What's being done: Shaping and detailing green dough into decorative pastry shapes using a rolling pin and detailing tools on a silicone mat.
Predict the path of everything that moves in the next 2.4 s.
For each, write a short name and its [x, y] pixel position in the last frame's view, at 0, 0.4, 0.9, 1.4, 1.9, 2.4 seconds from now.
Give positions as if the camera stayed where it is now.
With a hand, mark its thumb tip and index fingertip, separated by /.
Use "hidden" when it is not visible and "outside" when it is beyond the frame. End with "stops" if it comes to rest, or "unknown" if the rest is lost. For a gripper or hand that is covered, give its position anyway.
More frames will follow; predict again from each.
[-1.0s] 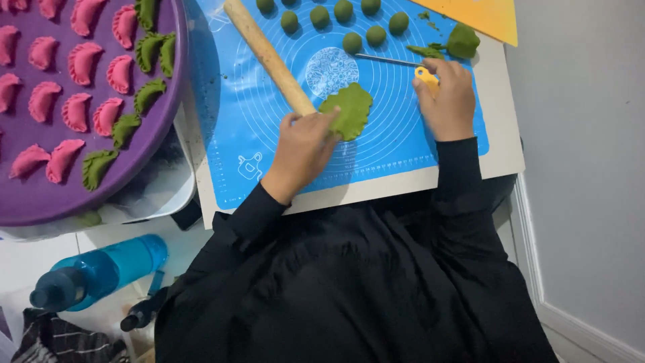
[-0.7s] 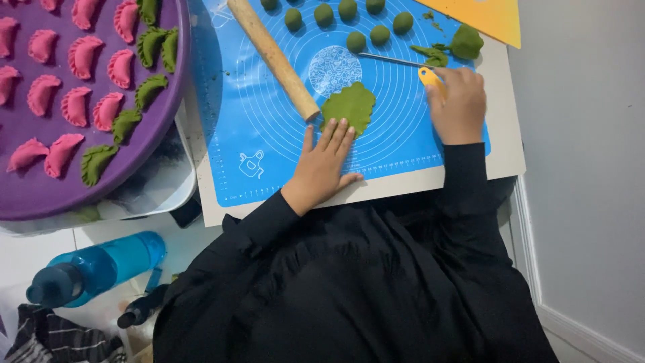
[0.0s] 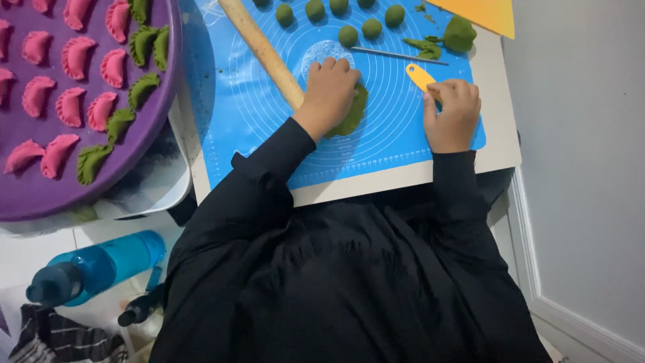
flattened green dough sheet: [349, 109] [357, 84] [356, 90] [354, 87] [355, 97] [354, 100]
left hand: [349, 88]/[351, 82] [354, 68]/[352, 74] [333, 93]/[334, 79] [348, 129]/[348, 112] [356, 130]/[344, 132] [336, 104]/[332, 106]
right hand: [428, 92]/[431, 86] [429, 92]/[431, 87] [428, 92]/[429, 88] [357, 116]/[364, 114] [404, 76]/[395, 76] [437, 50]/[420, 35]

